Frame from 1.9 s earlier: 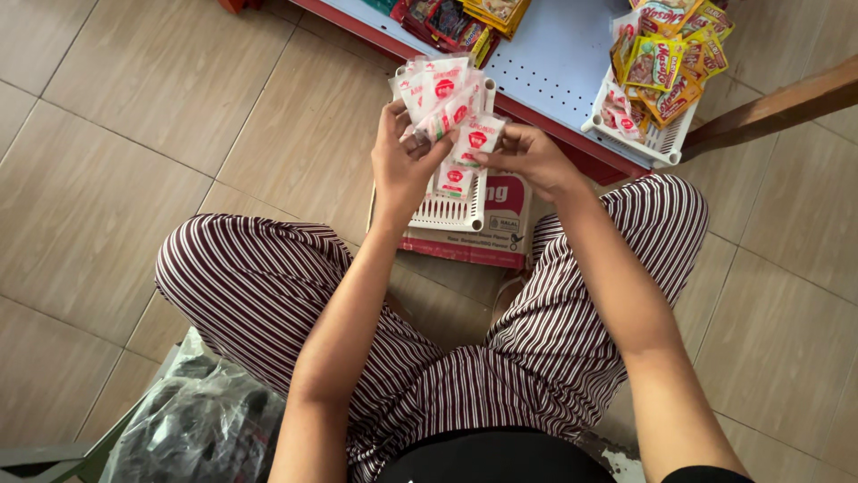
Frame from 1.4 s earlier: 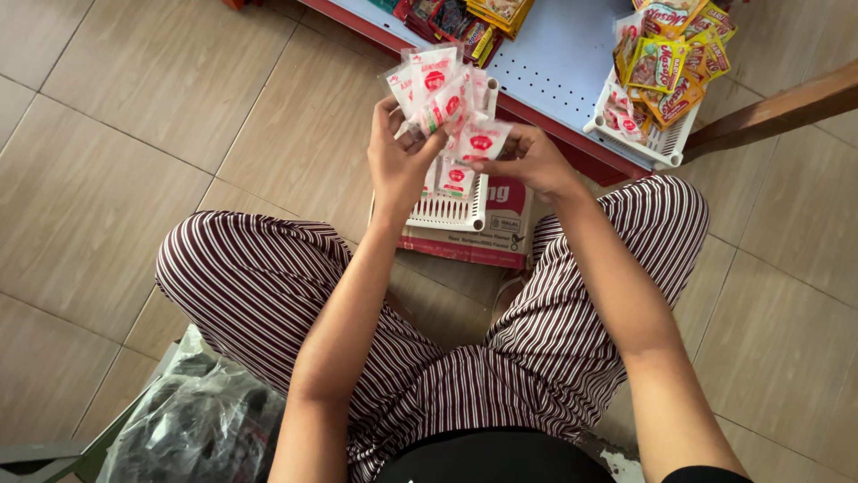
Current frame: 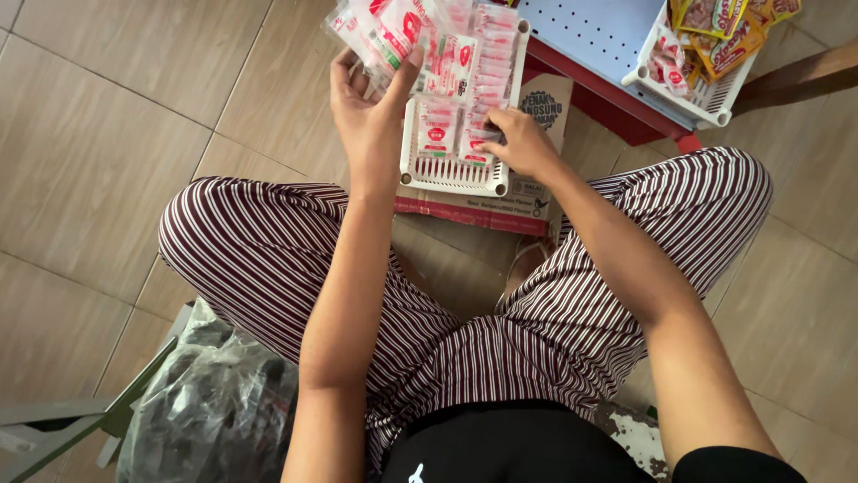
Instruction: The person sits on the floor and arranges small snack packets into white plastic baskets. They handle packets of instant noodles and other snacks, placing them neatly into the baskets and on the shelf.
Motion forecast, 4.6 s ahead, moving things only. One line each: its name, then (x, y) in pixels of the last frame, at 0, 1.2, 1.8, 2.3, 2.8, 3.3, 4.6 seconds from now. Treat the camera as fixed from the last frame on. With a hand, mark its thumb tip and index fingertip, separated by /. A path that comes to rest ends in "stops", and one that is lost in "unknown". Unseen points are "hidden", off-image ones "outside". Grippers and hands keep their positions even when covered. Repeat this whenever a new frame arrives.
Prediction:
bunch of white and red Ajinomoto sachets: (393, 35) (402, 34) (406, 32) (422, 31) (407, 37) (441, 50) (389, 42)
white and red Ajinomoto sachet: hidden hidden hidden (506, 79) (525, 70) (493, 106) (437, 141)
left hand: (411, 59)/(373, 36) (418, 62)/(382, 45) (423, 65)/(386, 45) (440, 71)/(404, 48) (424, 71)/(391, 55) (457, 84)/(429, 61) (403, 64)/(370, 47)
right hand: (476, 149)/(487, 125) (473, 165)/(464, 110) (480, 118)/(500, 67) (499, 101)/(501, 93) (524, 88)/(521, 76) (518, 108)/(504, 87) (432, 144)/(437, 120)

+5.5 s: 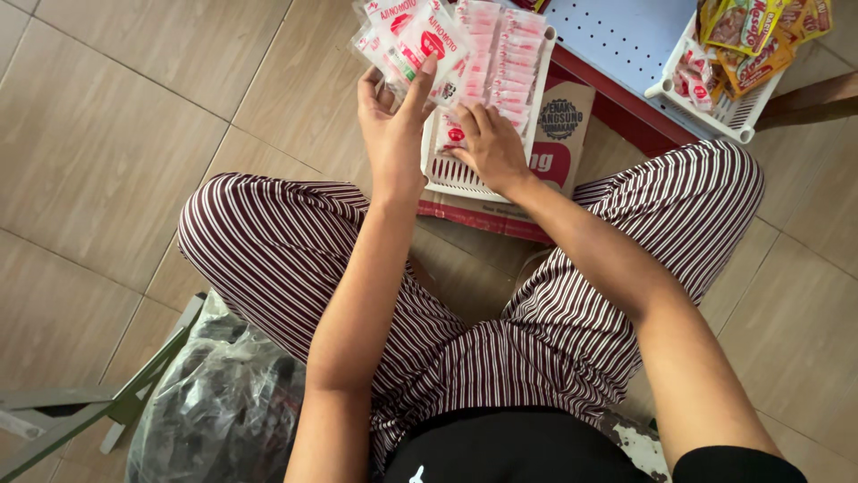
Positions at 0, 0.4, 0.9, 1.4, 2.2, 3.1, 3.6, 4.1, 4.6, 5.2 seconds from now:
bunch of white and red Ajinomoto sachets: (412, 42) (410, 40) (494, 83) (472, 81) (426, 40) (425, 46) (427, 42) stops
white and red Ajinomoto sachet: hidden hidden (526, 96) (567, 77) (542, 119) (496, 154) stops
left hand: (427, 68)/(392, 53) (424, 71)/(393, 56) (499, 109)/(474, 90) (477, 98)/(455, 84) (433, 61)/(411, 52) (432, 67)/(409, 55) stops
right hand: (452, 157)/(457, 106) (456, 125)/(496, 60) (535, 92)/(538, 91) (586, 68)/(580, 68) (539, 110)/(547, 104) (487, 170)/(512, 130) (490, 178)/(505, 127) (493, 165)/(506, 105) (488, 168)/(505, 107) (488, 170)/(507, 88)

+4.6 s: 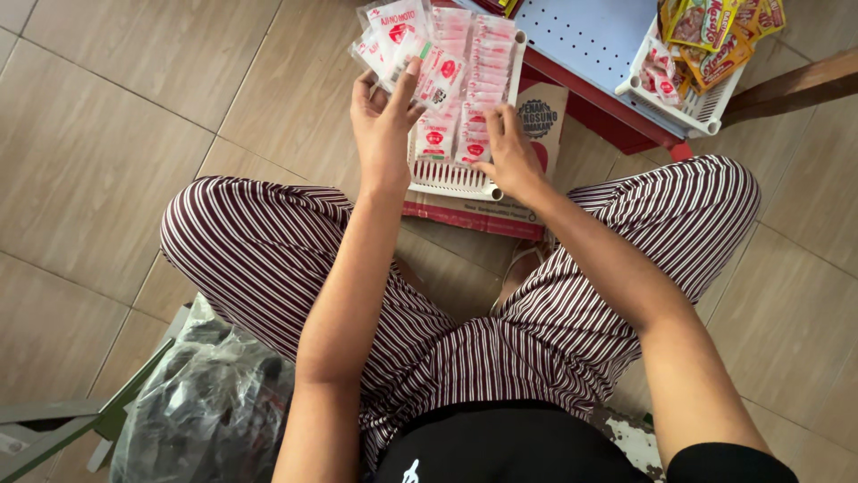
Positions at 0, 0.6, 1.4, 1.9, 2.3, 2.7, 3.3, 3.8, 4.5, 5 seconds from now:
bunch of white and red Ajinomoto sachets: (406, 50) (410, 50) (457, 73) (463, 91) (467, 83) (459, 80) (400, 56) (363, 41) (374, 49) (378, 49)
white and red Ajinomoto sachet: hidden hidden (491, 100) (512, 92) (511, 84) (503, 78) (489, 96) (459, 123) (433, 155) (436, 149)
left hand: (409, 71)/(390, 60) (413, 74)/(393, 62) (460, 94)/(447, 78) (459, 91)/(460, 92) (473, 99)/(464, 90) (467, 100)/(457, 84) (401, 70)/(393, 70) (363, 65)/(358, 59) (370, 67)/(368, 66) (373, 69)/(373, 66)
right hand: (471, 169)/(484, 109) (472, 171)/(486, 92) (489, 114)/(484, 112) (526, 104)/(524, 91) (550, 76)/(547, 47) (513, 95)/(512, 90) (513, 89)/(508, 86) (473, 123)/(471, 109) (428, 177)/(445, 134) (430, 173)/(439, 120)

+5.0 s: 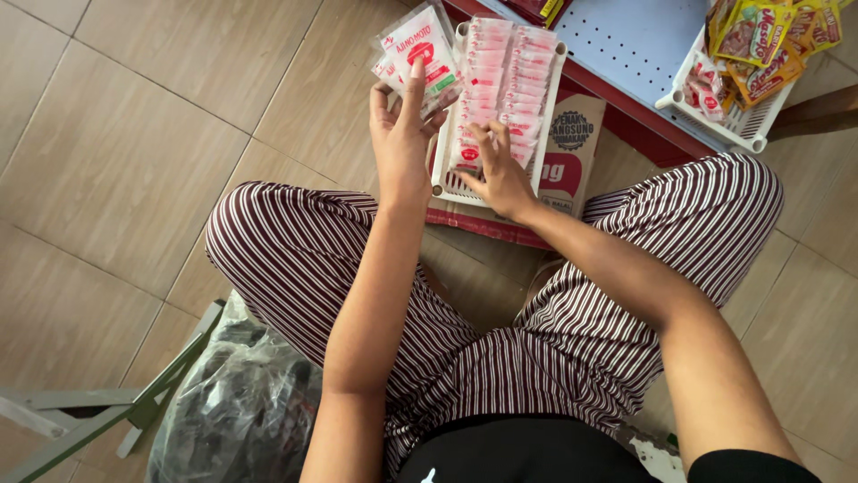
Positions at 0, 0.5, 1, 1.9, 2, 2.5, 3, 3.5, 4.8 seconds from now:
bunch of white and red Ajinomoto sachets: (418, 56) (424, 59) (486, 84) (505, 108) (493, 98) (446, 71) (446, 75) (449, 76) (516, 119)
white and red Ajinomoto sachet: hidden hidden hidden (542, 119) (541, 122) (506, 166) stops
left hand: (413, 76)/(412, 72) (419, 77)/(416, 74) (484, 98)/(473, 80) (512, 125)/(501, 99) (493, 106)/(488, 86) (447, 81)/(447, 69) (451, 82)/(448, 73) (453, 85)/(451, 75) (512, 130)/(499, 105)
right hand: (459, 178)/(471, 125) (457, 164)/(476, 110) (555, 105)/(559, 72) (535, 135)/(534, 109) (534, 137)/(533, 119) (502, 176)/(506, 166) (490, 198)/(517, 146) (496, 188)/(514, 138) (518, 139)/(512, 123)

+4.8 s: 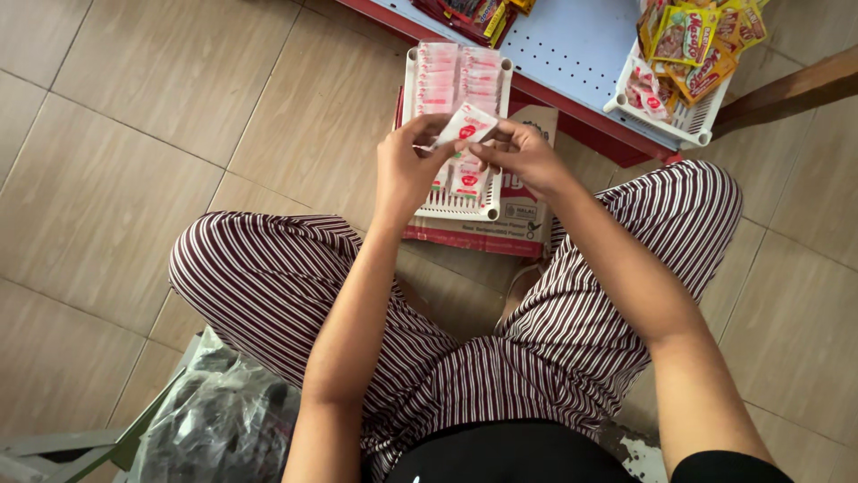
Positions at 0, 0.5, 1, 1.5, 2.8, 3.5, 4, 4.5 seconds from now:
bunch of white and red Ajinomoto sachets: (465, 130) (469, 136) (459, 135) (423, 183) hidden (421, 185) stops
small bunch of white and red sachets: (645, 91) (645, 91) (645, 91) (645, 91) hidden (639, 86) (641, 47) (468, 116)
left hand: (464, 141)/(451, 119) (462, 137)/(453, 122) (436, 111)/(433, 98) (401, 102)/(408, 95) (500, 121)/(501, 92) (510, 138)/(508, 108) (484, 129)/(481, 100) (451, 122)/(444, 95)
right hand: (476, 150)/(470, 135) (484, 137)/(478, 127) (472, 133)/(474, 126) (423, 177)/(422, 167) (587, 88)/(610, 63) (645, 82)/(655, 75) (644, 54)/(648, 43) (482, 113)/(474, 101)

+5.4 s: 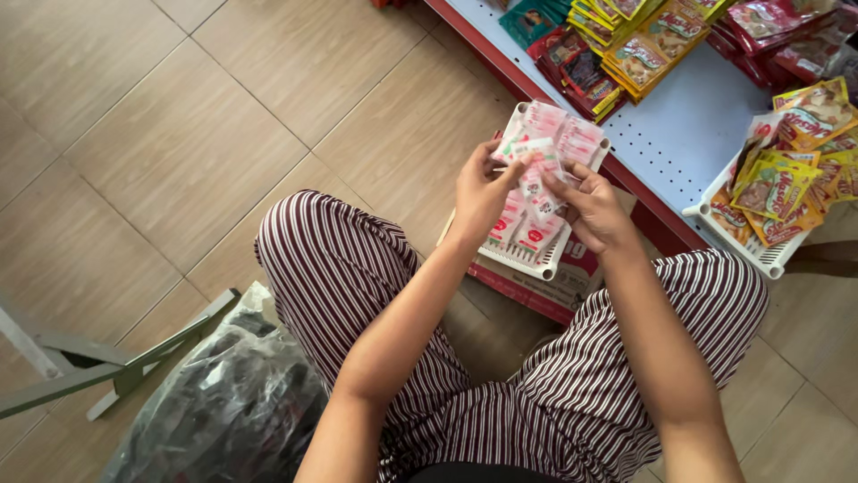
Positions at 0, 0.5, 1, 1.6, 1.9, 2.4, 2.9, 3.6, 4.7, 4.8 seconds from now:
small bunch of white and red sachets: (535, 172) (537, 164) (522, 157) (499, 146) (517, 162) (519, 152) (527, 143) (521, 133) (528, 141) (538, 147)
white and red Ajinomoto sachet: hidden hidden (552, 181) (582, 150) (579, 137) (551, 167) (553, 160) (552, 193) (525, 230) (525, 230)
left hand: (525, 158)/(512, 140) (527, 158)/(507, 142) (516, 151)/(498, 142) (497, 149)/(485, 132) (504, 156)/(494, 148) (511, 151)/(510, 145) (517, 155)/(512, 142) (501, 135)/(496, 132) (511, 143)/(506, 133) (519, 150)/(515, 137)
right hand: (553, 181)/(549, 164) (560, 173)/(554, 161) (569, 166)/(561, 164) (609, 151)/(602, 148) (607, 147)/(597, 138) (559, 199)/(543, 176) (577, 158)/(569, 156) (567, 188)/(567, 177) (557, 199)/(560, 195) (573, 182)/(570, 172)

